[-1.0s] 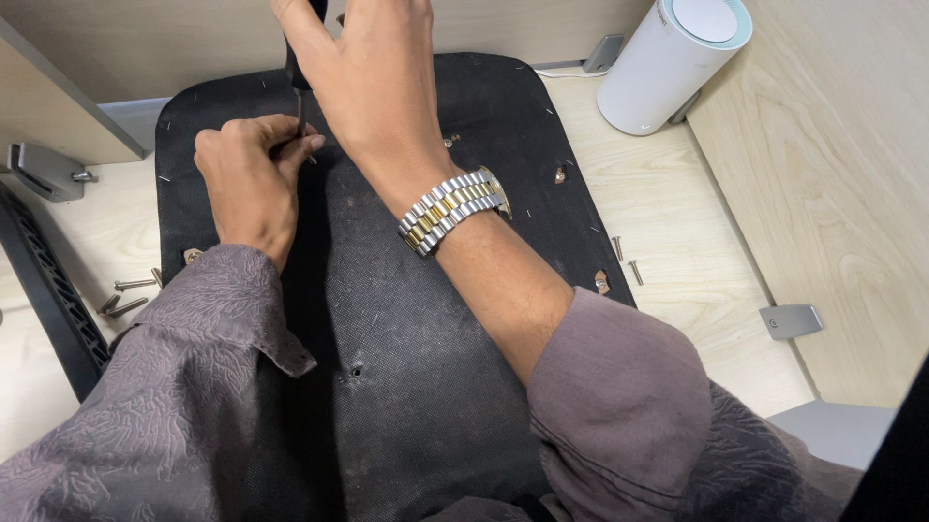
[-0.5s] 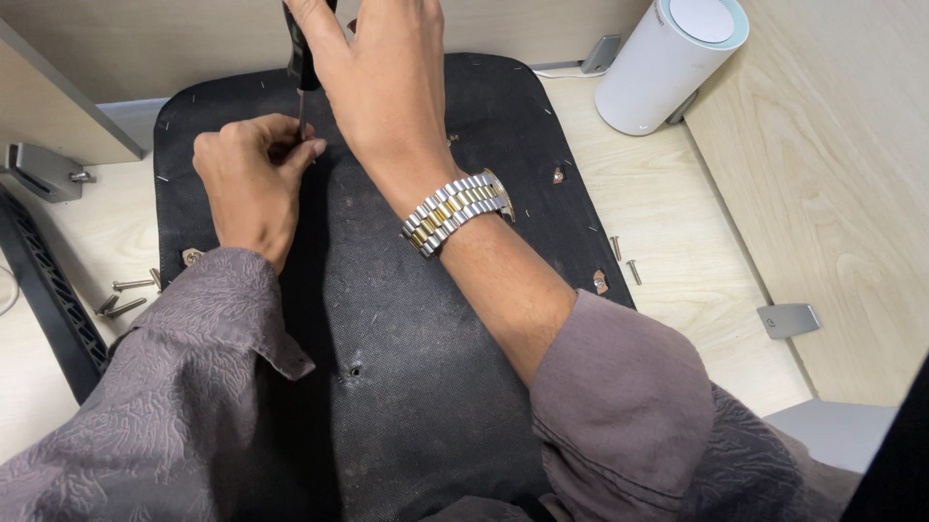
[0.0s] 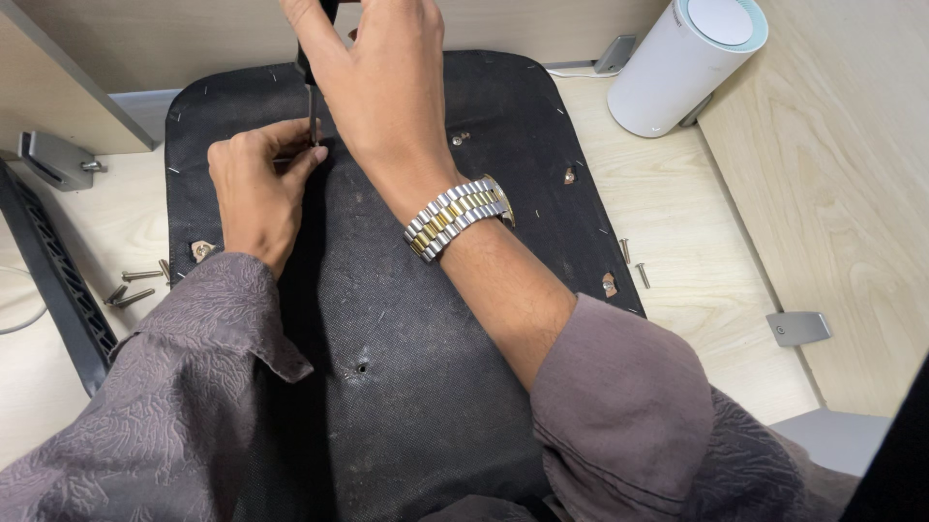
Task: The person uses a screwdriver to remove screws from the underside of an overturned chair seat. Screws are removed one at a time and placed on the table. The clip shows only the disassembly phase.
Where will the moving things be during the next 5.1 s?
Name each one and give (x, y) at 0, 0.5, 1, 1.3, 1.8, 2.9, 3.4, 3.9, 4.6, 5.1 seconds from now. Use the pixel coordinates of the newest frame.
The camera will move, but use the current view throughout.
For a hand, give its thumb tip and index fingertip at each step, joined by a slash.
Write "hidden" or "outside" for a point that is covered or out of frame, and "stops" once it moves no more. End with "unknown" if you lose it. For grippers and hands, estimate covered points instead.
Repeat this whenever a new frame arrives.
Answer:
black-handled screwdriver: (309, 67) (315, 41) (328, 51) (390, 90) (468, 205) hidden (501, 256) stops
small silver screw: (314, 141) hidden hidden hidden hidden (425, 194) (437, 185) (601, 174) (626, 226) (624, 236)
left hand: (321, 149)/(313, 119) (320, 150)/(307, 129) (305, 114)/(296, 99) (318, 131)/(305, 119) (420, 164)/(412, 150) (413, 175)/(412, 166) (431, 167)/(422, 160) (418, 188)/(416, 192) (419, 197)/(418, 192) (418, 199)/(419, 192)
right hand: outside/(342, 43) (277, 1)/(322, 31) outside/(375, 51) outside/(435, 13) (452, 123)/(474, 112) (440, 193)/(446, 171) (433, 190)/(440, 181) (602, 179)/(606, 175) (628, 232)/(633, 232) (633, 239)/(636, 238)

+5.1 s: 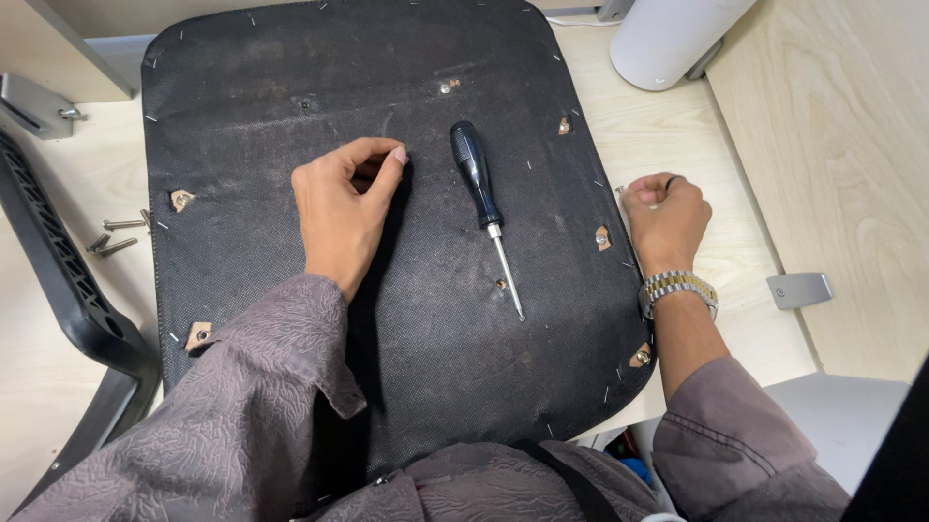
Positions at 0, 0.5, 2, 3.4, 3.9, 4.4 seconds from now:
black-handled screwdriver: (489, 215) (489, 215) (485, 214) (455, 20) outside (459, 4)
left hand: (398, 153)/(399, 146) (402, 156)/(403, 146) (398, 141)/(399, 134) (400, 117)/(393, 76) (400, 118)/(380, 69) (432, 120)/(424, 77)
right hand: (631, 196)/(634, 194) (459, 162)/(497, 174) (451, 176)/(485, 172) outside outside outside

